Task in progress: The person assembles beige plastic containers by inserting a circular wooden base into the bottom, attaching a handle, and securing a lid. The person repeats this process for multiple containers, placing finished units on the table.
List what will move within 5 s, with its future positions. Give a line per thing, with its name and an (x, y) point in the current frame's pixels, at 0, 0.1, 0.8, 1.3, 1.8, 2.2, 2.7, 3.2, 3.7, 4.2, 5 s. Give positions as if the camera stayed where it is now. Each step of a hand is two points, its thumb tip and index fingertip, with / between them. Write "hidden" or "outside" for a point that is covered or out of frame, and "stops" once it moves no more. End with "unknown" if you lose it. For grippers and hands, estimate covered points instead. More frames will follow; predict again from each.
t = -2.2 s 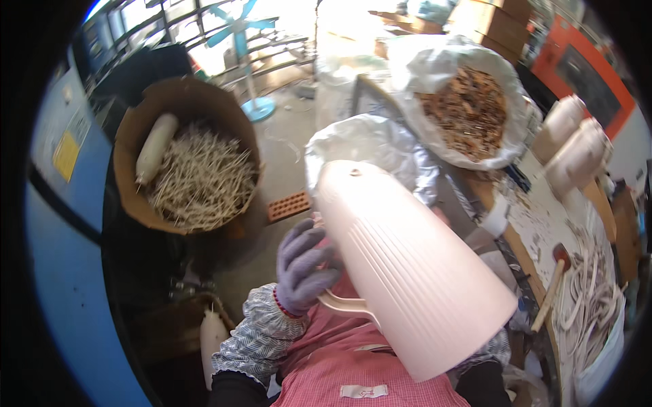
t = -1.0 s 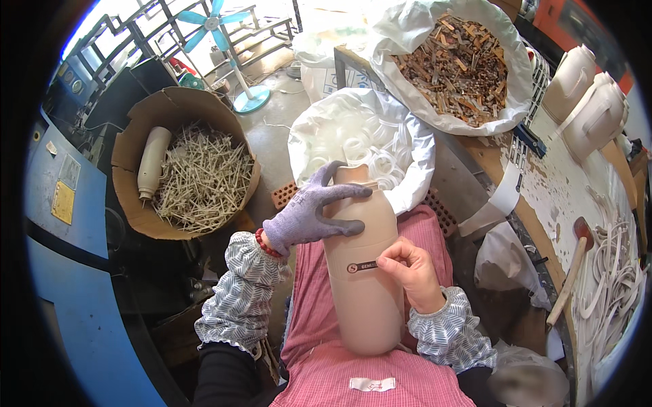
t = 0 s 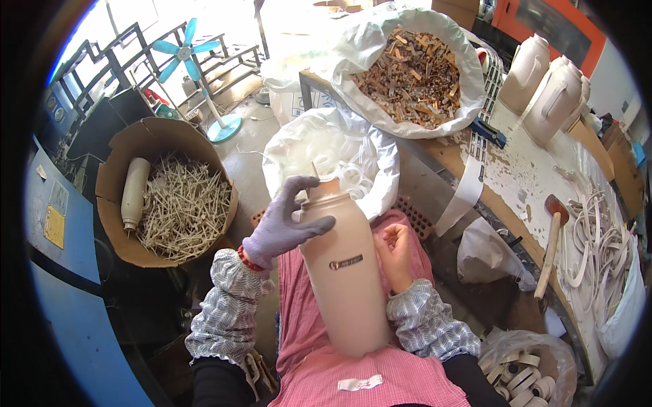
beige thermos shell: (343, 270) (353, 268) (251, 265) (151, 181) (379, 191) (379, 178) (359, 191) (370, 204) (388, 229) (387, 191) (319, 262)
black label sticker: (345, 263) (338, 283) hidden hidden hidden hidden hidden hidden hidden hidden hidden
translucent white ring: hidden hidden hidden (400, 173) (443, 171) (436, 161) (418, 191) hidden hidden hidden hidden
left hand: (328, 220)/(318, 183) (295, 191)/(292, 171) (195, 270)/(180, 269) (152, 170)/(134, 159) (401, 211)/(398, 152) (411, 203)/(395, 129) (417, 218)/(428, 148) (418, 238)/(435, 193) (425, 210)/(448, 198) (349, 167)/(335, 146) (215, 196)/(242, 188)
right hand: (368, 238)/(377, 232) (368, 232)/(365, 229) (362, 185)/(356, 176) (393, 184)/(391, 188) (444, 181)/(433, 157) (435, 180)/(432, 161) (421, 195)/(416, 195) (419, 224)/(419, 220) (437, 233)/(433, 225) (487, 170)/(487, 161) (419, 199)/(420, 177)

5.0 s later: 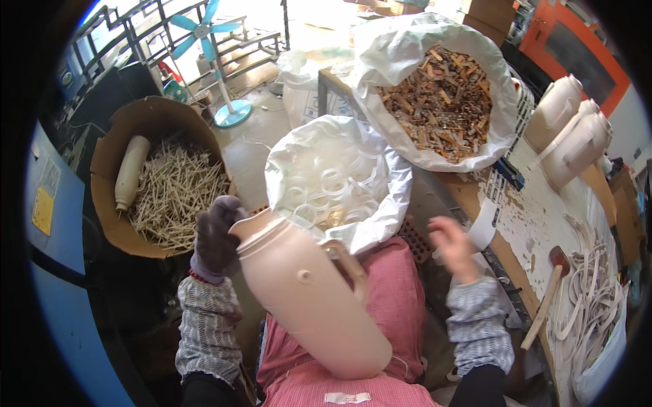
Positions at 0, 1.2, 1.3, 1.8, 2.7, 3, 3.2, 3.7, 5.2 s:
beige thermos shell: (311, 295) (354, 341) (354, 343) (352, 346) (364, 339) (356, 321) (351, 319) (326, 325) (406, 277)
copper handle trim strip: hidden (344, 290) (344, 291) (344, 293) (360, 297) hidden hidden hidden hidden
copper handle trim strip: hidden hidden hidden hidden hidden hidden (451, 134) (330, 336) (430, 270)
left hand: (204, 211)/(235, 203) (343, 306)/(342, 281) (343, 307)/(342, 282) (339, 304)/(338, 287) (346, 298)/(343, 298) (328, 326)/(334, 304) (313, 338)/(323, 318) (314, 341)/(320, 326) (334, 255)/(356, 215)
right hand: (425, 236)/(429, 212) (353, 295)/(350, 284) (352, 295)/(350, 285) (352, 298)/(351, 289) (407, 202)/(409, 201) (447, 144)/(455, 142) (445, 140)/(449, 140) (334, 342)/(330, 331) (431, 278)/(431, 259)

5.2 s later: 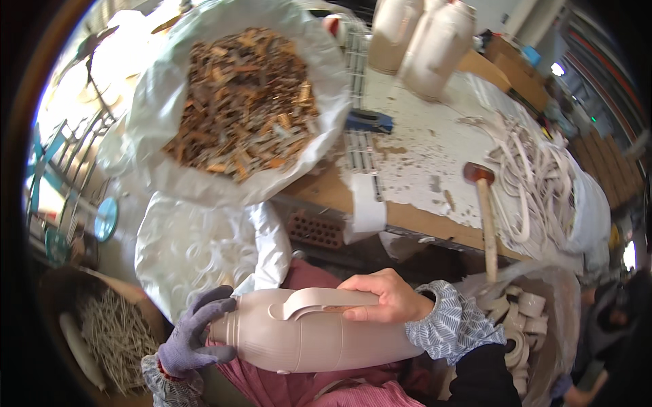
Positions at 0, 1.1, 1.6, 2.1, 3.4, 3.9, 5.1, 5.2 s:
beige thermos shell: (316, 331) (364, 251) (370, 238) (279, 268) (242, 340) (276, 381) (316, 388) (317, 387)
copper handle trim strip: hidden (383, 196) (381, 192) (230, 226) (174, 305) hidden hidden hidden
copper handle trim strip: (336, 307) hidden hidden hidden hidden (320, 350) hidden hidden
wooden-handled mallet: (486, 216) (452, 204) (483, 200) stops
round beige base cap: hidden hidden (479, 329) (421, 353) (336, 301) hidden hidden hidden
left hand: (240, 353)/(231, 299) (285, 218)/(293, 199) (301, 241)/(305, 217) (178, 302)/(198, 304) (192, 382)/(190, 366) outside/(219, 404) outside outside
right hand: (342, 317)/(331, 294) (425, 204)/(425, 191) (469, 325)/(470, 321) (440, 368)/(438, 346) (341, 343)/(338, 313) (489, 202)/(485, 194) (332, 373)/(312, 369) (336, 382)/(317, 375)

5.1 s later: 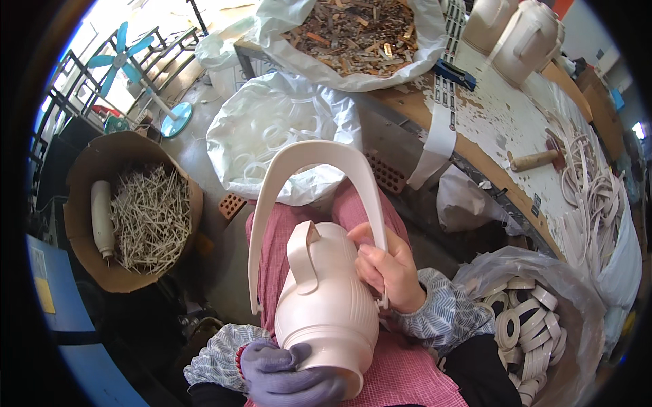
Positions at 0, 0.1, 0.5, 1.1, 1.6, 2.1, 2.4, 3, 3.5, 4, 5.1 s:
beige thermos shell: (326, 305) (327, 306) (378, 289) (311, 270) (530, 53) stops
beige thermos shell: hidden hidden (203, 365) (203, 365) (203, 365) (229, 356) (263, 380) (127, 290) (203, 232) hidden (212, 165)
beige U-shaped carry handle: (316, 153) (316, 157) (341, 169) (189, 181) hidden hidden hidden (542, 58) stops
translucent white ring: hidden hidden hidden hidden hidden hidden hidden (324, 150) (321, 135) (345, 135) (280, 139)
left hand: (383, 358)/(394, 335) (340, 362)/(337, 328) (286, 288)/(299, 274) (209, 250)/(231, 227) (169, 304)/(167, 296) (233, 346)/(222, 343) (241, 355)/(234, 354) (167, 342)/(141, 334) (209, 285)/(193, 269) (83, 199)/(59, 186) (300, 167)/(277, 80)
right hand: (365, 248)/(348, 236) (365, 258)/(350, 242) (368, 263)/(354, 251) (316, 200)/(306, 165) (507, 77)/(504, 65) unknown

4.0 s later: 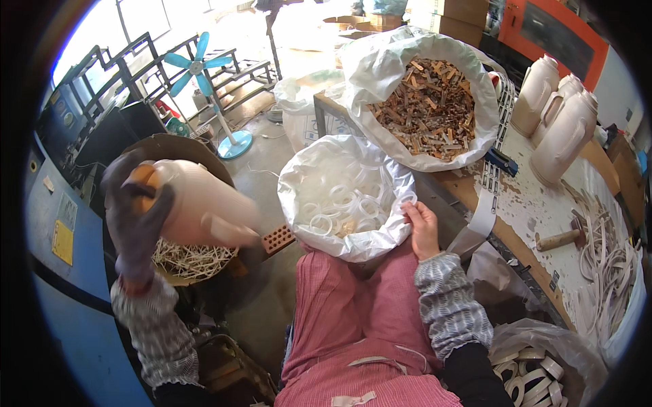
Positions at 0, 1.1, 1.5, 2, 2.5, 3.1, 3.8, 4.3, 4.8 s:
beige thermos shell: (194, 203) (319, 211) (343, 226) (388, 295) (410, 258) (348, 282) (350, 284) (338, 302) (349, 313)
translucent white ring: (407, 207) (373, 205) hidden hidden hidden hidden hidden hidden hidden
black label sticker: hidden hidden hidden hidden (492, 201) (363, 280) (348, 274) hidden hidden
left hand: (171, 190)/(150, 165) (384, 230)/(390, 163) (416, 288)/(457, 221) (453, 341)/(469, 300) (407, 267)/(401, 249) (331, 259)/(332, 221) (338, 277)/(340, 235) (317, 254)/(317, 238) (299, 306)/(301, 293)
right hand: (407, 205)/(402, 209) (377, 225)/(372, 213) (404, 283)/(401, 265) (445, 337)/(439, 331) (494, 199)/(495, 193) (378, 274)/(381, 272) (347, 274)/(360, 268) (326, 259)/(322, 254) (437, 124)/(442, 130)

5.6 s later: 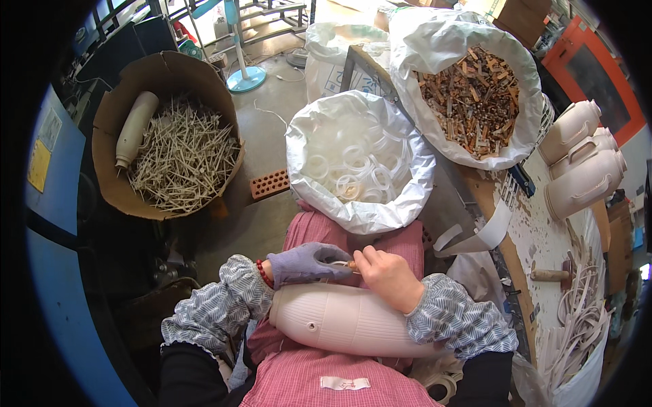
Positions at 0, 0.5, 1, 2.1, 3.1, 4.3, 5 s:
beige thermos shell: (351, 322) (348, 322) (361, 320) (339, 292) (378, 298) (395, 270) (388, 295)
copper handle trim strip: (349, 265) (350, 268) (365, 274) hidden hidden (359, 197) hidden
copper handle trim strip: hidden hidden hidden (338, 312) hidden hidden (436, 277)
round beige base cap: hidden hidden hidden hidden hidden (496, 297) (415, 345)
left hand: (346, 278)/(347, 263) (344, 280)/(348, 267) (353, 275)/(347, 275) (316, 336)/(327, 304) (338, 319)/(348, 297) (297, 246)/(303, 235) (352, 265)/(374, 222)
right hand: (360, 267)/(361, 258) (363, 275)/(367, 269) (392, 197)/(395, 194) (347, 322)/(345, 310) (351, 323)/(364, 309) (470, 329)/(495, 303) (505, 271)/(502, 266)

